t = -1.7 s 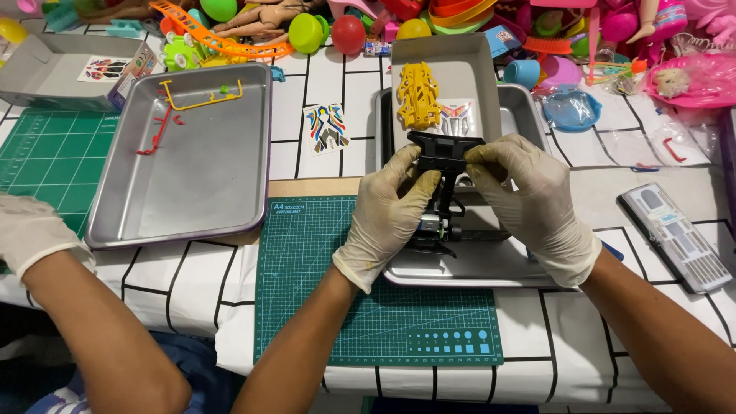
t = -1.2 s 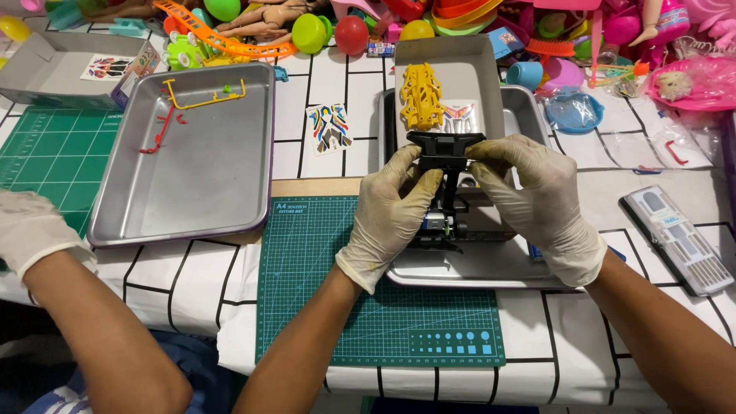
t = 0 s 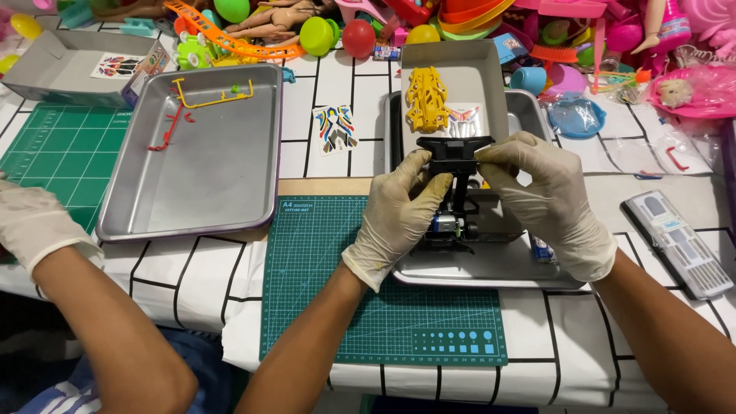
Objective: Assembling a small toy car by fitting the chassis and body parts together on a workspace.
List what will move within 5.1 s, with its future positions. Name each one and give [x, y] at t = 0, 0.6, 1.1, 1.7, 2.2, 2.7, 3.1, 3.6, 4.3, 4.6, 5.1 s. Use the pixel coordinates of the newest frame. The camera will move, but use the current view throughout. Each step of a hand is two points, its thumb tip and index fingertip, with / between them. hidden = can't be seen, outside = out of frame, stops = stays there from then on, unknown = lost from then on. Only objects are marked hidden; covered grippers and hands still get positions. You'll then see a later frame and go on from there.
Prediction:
black toy car chassis: [453, 192] [452, 192] [451, 192] [452, 192] [451, 193] [451, 192] [451, 193] [447, 190] [421, 176] [412, 171] [410, 173]
left hand: [447, 174]/[442, 162] [445, 175]/[441, 163] [447, 174]/[444, 158] [445, 176]/[441, 161] [447, 175]/[443, 160] [446, 174]/[444, 157] [446, 174]/[443, 157] [440, 172]/[438, 155] [423, 145]/[417, 136] [414, 142]/[407, 130] [407, 143]/[402, 133]
right hand: [481, 159]/[480, 161] [477, 162]/[479, 158] [478, 163]/[479, 164] [478, 164]/[478, 165] [483, 159]/[480, 161] [482, 159]/[479, 163] [481, 161]/[480, 165] [490, 149]/[480, 151] [539, 138]/[529, 127] [505, 146]/[494, 145] [462, 189]/[455, 182]

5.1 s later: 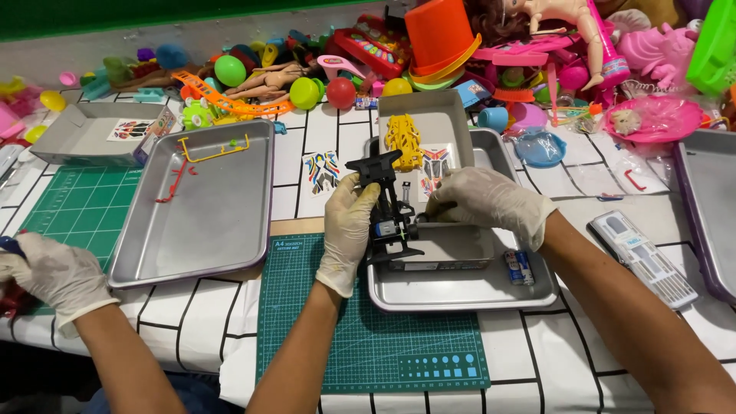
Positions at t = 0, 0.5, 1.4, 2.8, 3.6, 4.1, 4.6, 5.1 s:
small black wheel: hidden hidden hidden hidden [429, 194] [420, 181] stops
black rubber tire ring: hidden hidden [436, 184] hidden [428, 208] stops
left hand: [381, 180]/[377, 172] [382, 184]/[378, 175] [383, 186]/[379, 176] [374, 180]/[373, 172] [372, 180]/[370, 169] [384, 183]/[382, 172] [396, 188]/[394, 174] [396, 189]/[395, 177]
right hand: [440, 217]/[434, 212] [434, 216]/[415, 214] [437, 192]/[429, 175] [430, 222]/[418, 218] [435, 201]/[419, 188] [417, 189]/[413, 168] [416, 189]/[420, 167] [416, 186]/[421, 169]

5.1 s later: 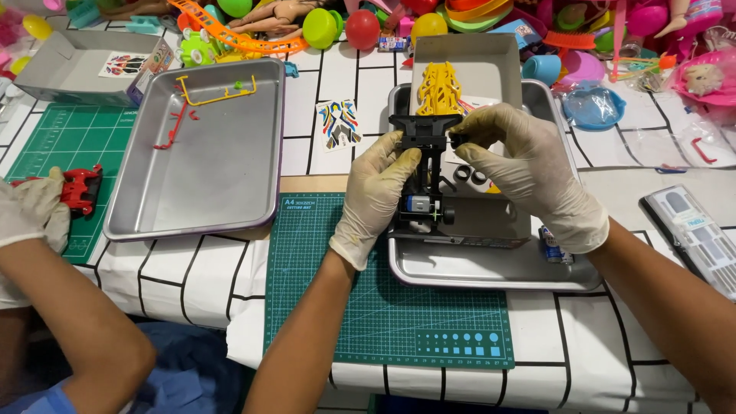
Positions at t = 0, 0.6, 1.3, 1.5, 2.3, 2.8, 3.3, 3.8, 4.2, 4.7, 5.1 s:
black toy car chassis: [423, 176] [424, 177] [425, 176] [426, 176] [429, 177] [428, 176] [426, 172] [429, 173] [428, 172] [409, 153] [412, 154]
small black wheel: [458, 139] [458, 142] [458, 141] [459, 141] [462, 141] [460, 140] [461, 135] [460, 136] [457, 136] [422, 108] [427, 110]
left hand: [429, 149]/[429, 134] [423, 152]/[424, 133] [421, 153]/[420, 132] [419, 152]/[418, 133] [412, 149]/[414, 132] [419, 149]/[423, 130] [413, 146]/[409, 124] [418, 148]/[407, 126] [420, 149]/[412, 125] [393, 137]/[389, 122] [393, 136]/[398, 126]
right hand: [453, 146]/[461, 125] [452, 150]/[458, 131] [451, 147]/[456, 129] [450, 146]/[456, 128] [458, 141]/[460, 126] [455, 140]/[453, 124] [454, 141]/[458, 123] [455, 142]/[462, 128] [450, 143]/[454, 124] [469, 174]/[462, 161] [471, 174]/[467, 158]

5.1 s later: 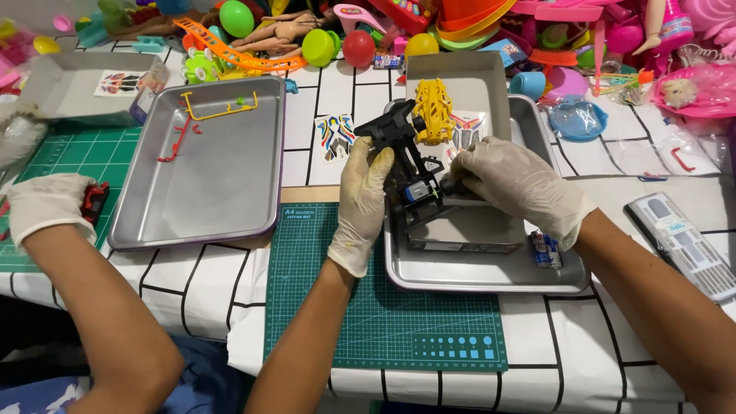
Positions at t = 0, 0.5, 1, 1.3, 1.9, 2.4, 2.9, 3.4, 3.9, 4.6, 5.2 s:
black toy car chassis: [406, 164] [396, 166] [411, 180] [411, 181] [412, 178] [414, 156] [424, 149] [454, 165] [452, 170] [388, 151] [386, 150]
small black wheel: [419, 123] [409, 124] [432, 141] [432, 141] [429, 136] hidden hidden hidden hidden hidden hidden
left hand: [388, 147]/[392, 138] [360, 155]/[368, 146] [383, 171]/[390, 157] [391, 162]/[400, 144] [380, 166]/[386, 149] [384, 160]/[382, 144] [387, 157]/[381, 135] [430, 169]/[422, 137] [444, 184]/[447, 162] [396, 169]/[390, 150] [399, 171]/[395, 149]
right hand: [463, 183]/[459, 168] [444, 183]/[426, 181] [448, 199]/[434, 181] [452, 200]/[436, 187] [451, 179]/[448, 179] [468, 138]/[462, 135] [466, 137]/[473, 149] [485, 112]/[488, 124] [501, 92]/[498, 93] [431, 179]/[425, 158] [426, 179]/[423, 158]

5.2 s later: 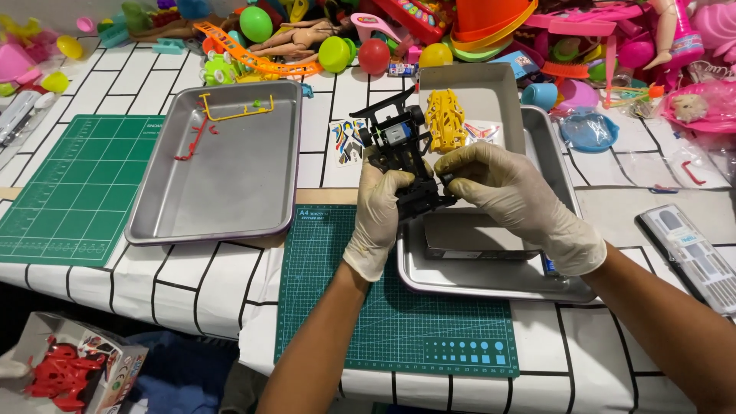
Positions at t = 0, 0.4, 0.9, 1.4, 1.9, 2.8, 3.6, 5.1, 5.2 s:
black toy car chassis: [404, 155] [404, 156] [405, 157] [407, 158] [400, 158] [407, 160] [414, 154] [413, 168] [410, 173]
small black wheel: [446, 182] [446, 182] [445, 185] [444, 186] [443, 183] [443, 190] hidden [454, 165] [451, 177]
left hand: [416, 177]/[413, 155] [415, 174]/[410, 148] [412, 176]/[411, 153] [415, 177]/[412, 151] [408, 179]/[408, 165] [411, 176]/[409, 152] [449, 174]/[413, 138] [406, 170]/[395, 155] [410, 165]/[399, 150]
right hand: [443, 185]/[440, 165] [440, 185]/[439, 167] [441, 185]/[441, 167] [440, 184]/[437, 170] [444, 192]/[439, 159] [445, 192]/[440, 181] [440, 209]/[455, 124] [487, 202]/[470, 186] [488, 182]/[475, 174]

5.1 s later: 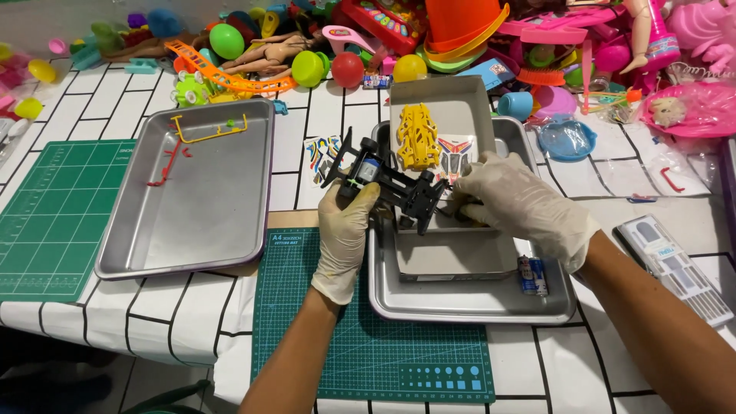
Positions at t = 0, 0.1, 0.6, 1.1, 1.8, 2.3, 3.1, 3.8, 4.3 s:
black toy car chassis: [385, 182] [382, 187] [372, 181] [367, 180] [404, 136] [404, 143] [406, 143] [431, 143] [407, 135]
small black wheel: [427, 177] [423, 191] [407, 209] [401, 202] [449, 160] [443, 162] [444, 154] [463, 138] [437, 134]
black rubber tire ring: [460, 198] [459, 194] [421, 205] [409, 197] [456, 154] [449, 159] [449, 152] [465, 139] [439, 134]
left hand: [378, 185]/[367, 169] [380, 180]/[370, 164] [361, 170]/[379, 170] [354, 167]/[368, 164] [392, 121]/[396, 113] [398, 138]/[380, 115] [406, 145]/[393, 119] [437, 163]/[409, 138] [434, 140]/[391, 137]
right hand: [464, 211]/[447, 195] [463, 192]/[450, 184] [420, 201]/[411, 192] [414, 198]/[406, 184] [447, 167]/[452, 138] [446, 169]/[445, 149] [450, 160]/[446, 139] [468, 145]/[466, 127] [463, 150]/[465, 122]

